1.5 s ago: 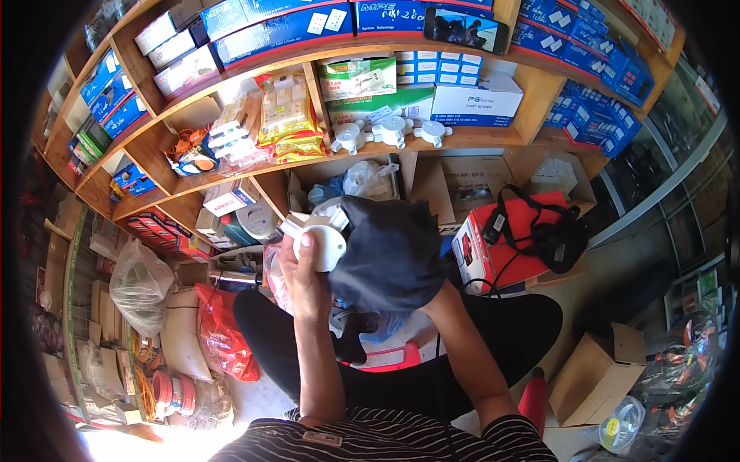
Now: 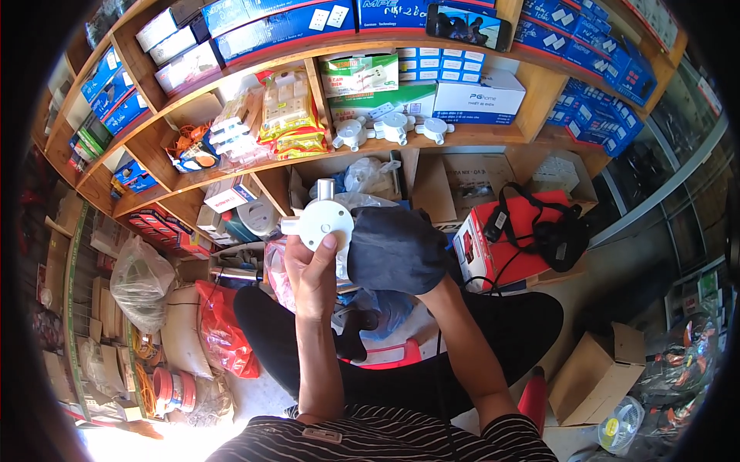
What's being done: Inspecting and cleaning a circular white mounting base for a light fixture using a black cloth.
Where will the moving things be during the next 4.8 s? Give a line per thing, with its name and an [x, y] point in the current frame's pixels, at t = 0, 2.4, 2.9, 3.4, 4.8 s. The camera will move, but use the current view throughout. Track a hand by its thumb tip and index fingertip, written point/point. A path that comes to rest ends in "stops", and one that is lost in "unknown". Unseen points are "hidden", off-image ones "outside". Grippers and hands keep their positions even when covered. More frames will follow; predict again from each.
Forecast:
black cloth: [395, 249] [382, 267] [369, 260] [401, 250] [377, 272]
white round mounting base: [325, 226] [300, 274] [327, 229] [323, 217] [341, 257]
left hand: [326, 238]/[321, 212] [251, 247]/[280, 237] [297, 249]/[311, 219] [317, 244]/[333, 234] [355, 280]/[345, 219]
right hand: [365, 256]/[364, 232] [352, 283]/[346, 245] [336, 261]/[332, 245] [356, 277]/[361, 241] [364, 239]/[354, 229]

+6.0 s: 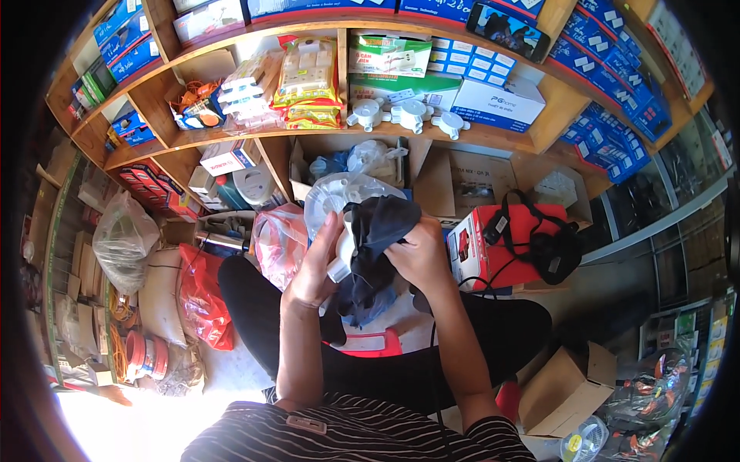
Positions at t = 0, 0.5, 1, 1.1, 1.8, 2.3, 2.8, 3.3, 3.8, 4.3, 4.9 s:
black cloth: [375, 245] [386, 237] [362, 218] [355, 218] [365, 210] [365, 219] [444, 215] [405, 229] [385, 228] [395, 222] [408, 244]
white round mounting base: [343, 248] [344, 235] [320, 202] [314, 198] hidden hidden hidden hidden hidden hidden [394, 235]
left hand: [326, 213]/[357, 207] [335, 216]/[357, 207] [322, 218]/[319, 184] [315, 216]/[307, 184] [340, 223]/[341, 196] [347, 215]/[357, 194] [390, 235]/[410, 233] [401, 236]/[395, 209] [379, 245]/[375, 203] [386, 251]/[383, 200] [401, 247]/[394, 199]
right hand: [378, 236]/[375, 225] [401, 229]/[390, 218] [338, 239]/[345, 210] [338, 240]/[343, 212] [353, 238]/[356, 211] [370, 241]/[373, 229] [448, 223]/[447, 215] [417, 251]/[420, 238] [396, 264]/[387, 231] [402, 255]/[415, 215] [399, 250]/[409, 240]

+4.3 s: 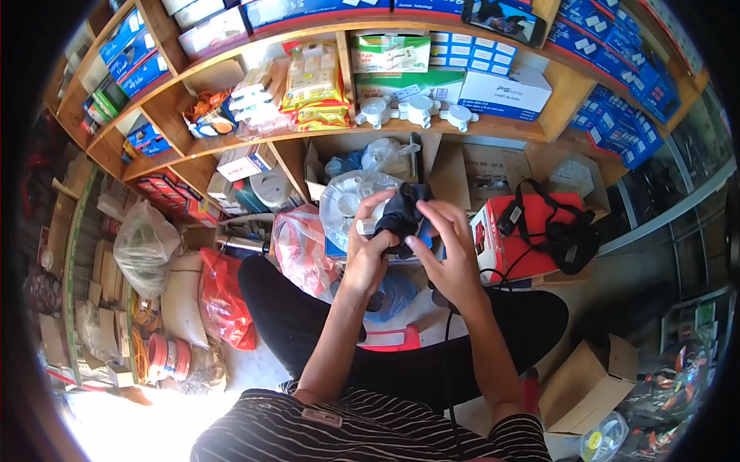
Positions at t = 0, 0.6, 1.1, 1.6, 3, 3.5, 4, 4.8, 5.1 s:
black cloth: [402, 214] [417, 235] [412, 240] [410, 261] [423, 260] [438, 269] [402, 257] [435, 254] [430, 285]
white round mounting base: hidden [401, 226] [393, 224] [399, 231] [405, 239] [426, 247] [378, 251] [415, 252] [425, 246]
left hand: [395, 243]/[390, 193] [407, 237]/[400, 192] [404, 235]/[410, 210] [419, 230]/[416, 215] [414, 225]/[419, 225] [463, 269]/[434, 242] [391, 213]/[397, 220] [442, 255]/[425, 239] [447, 264]/[436, 246]
right hand: [410, 246]/[420, 206] [408, 242]/[418, 231] [417, 235]/[418, 228] [398, 261]/[407, 255] [421, 246]/[426, 250] [419, 260]/[425, 242] [387, 278]/[415, 241] [414, 255]/[416, 256] [425, 243]/[413, 239]

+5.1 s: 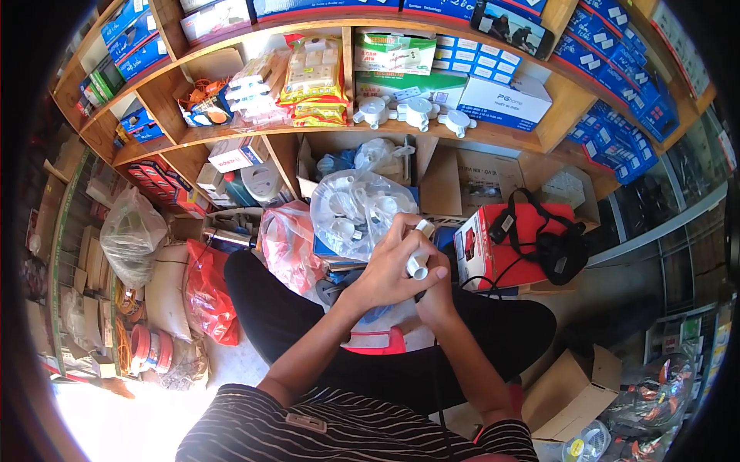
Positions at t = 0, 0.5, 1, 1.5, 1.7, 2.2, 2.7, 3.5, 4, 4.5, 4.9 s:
black cloth: [421, 291] [432, 260] [412, 251] [446, 234] [447, 235] [441, 245] [430, 259] [394, 275] stops
white round mounting base: [419, 253] [420, 240] [395, 229] [362, 220] [365, 229] [364, 235] [361, 238] [370, 240] stops
left hand: [440, 272]/[430, 253] [432, 287]/[442, 237] [360, 215]/[407, 221] [330, 202]/[371, 196] [331, 207]/[371, 198] [325, 212]/[367, 201] [322, 217]/[359, 210] [378, 234]/[362, 207] [369, 225]/[364, 215] [367, 229]/[366, 217] [371, 232]/[369, 232]
right hand: [418, 249]/[406, 244] [424, 242]/[411, 239] [403, 252]/[404, 256] [452, 230]/[439, 243] [455, 234]/[438, 245] [456, 236]/[441, 254] [449, 244]/[434, 241] [385, 266]/[395, 249] [382, 266]/[395, 252] [381, 267]/[393, 252] [385, 261]/[394, 251]

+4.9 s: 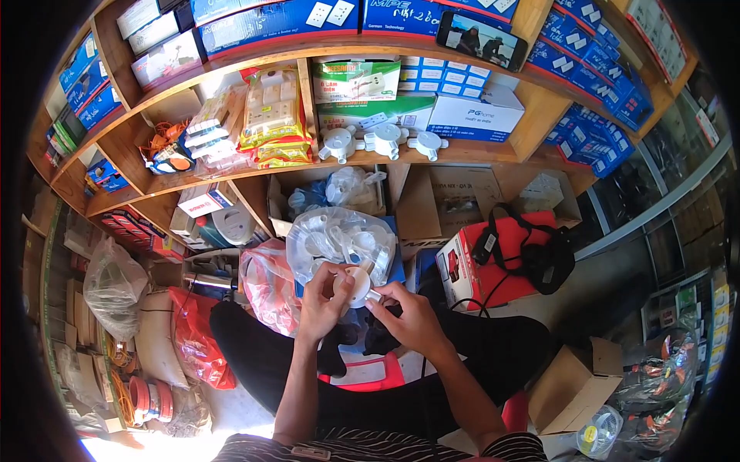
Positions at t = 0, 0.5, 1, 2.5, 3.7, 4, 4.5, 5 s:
black cloth: [382, 333] [382, 333] [382, 333] [382, 333] [382, 333] [382, 333] [473, 292] [484, 297]
white round mounting base: [354, 285] [354, 289] [354, 289] [405, 236] [426, 134] stops
left hand: [352, 279]/[350, 278] [347, 276]/[348, 276] [342, 272]/[349, 270] [245, 302]/[241, 302] [241, 305]/[237, 307] [240, 302]/[235, 302] [334, 266]/[335, 257] [337, 275]/[341, 265]
right hand: [370, 307]/[378, 295] [367, 311]/[377, 297] [363, 318]/[371, 306] [416, 267]/[410, 269] [422, 147]/[437, 144] [440, 164]/[456, 159] [491, 251]/[491, 247] [500, 255]/[502, 250]

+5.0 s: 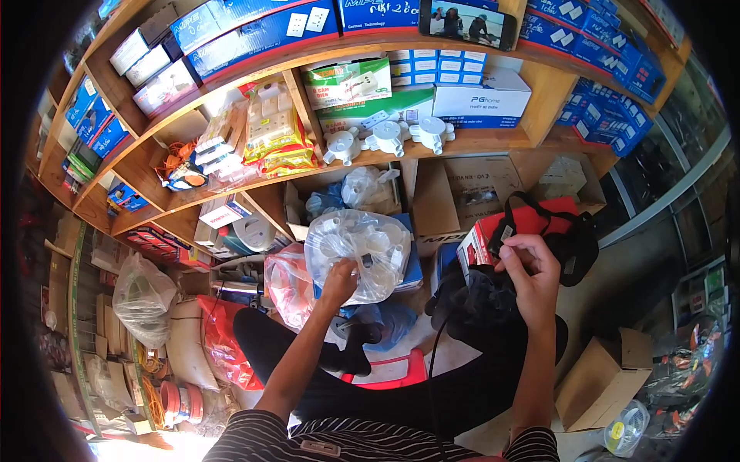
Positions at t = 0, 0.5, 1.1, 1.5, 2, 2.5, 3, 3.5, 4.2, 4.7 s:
black cloth: [480, 298] [478, 295] [377, 279] [386, 283] [358, 299] [377, 306] [378, 292] [366, 310] [366, 322] [404, 296]
white round mounting base: hidden [315, 267] [361, 295] [371, 304] [357, 295] [343, 284] [348, 261] [315, 262] [278, 263] [358, 333]
left hand: [355, 276]/[358, 265] [294, 254]/[293, 245] [349, 269]/[358, 249] [362, 273]/[367, 261] [333, 263]/[348, 262] [310, 265]/[328, 261] [352, 264]/[356, 253] [327, 261]/[351, 256] [271, 265]/[282, 248] [361, 283]/[383, 266]
right hand: [506, 250]/[508, 244] [499, 239]/[498, 235] [366, 284]/[364, 249] [387, 269]/[382, 240] [363, 287]/[354, 264] [357, 306]/[363, 280] [375, 286]/[379, 264] [382, 285]/[383, 279] [425, 290]/[427, 323] [428, 261]/[414, 283]

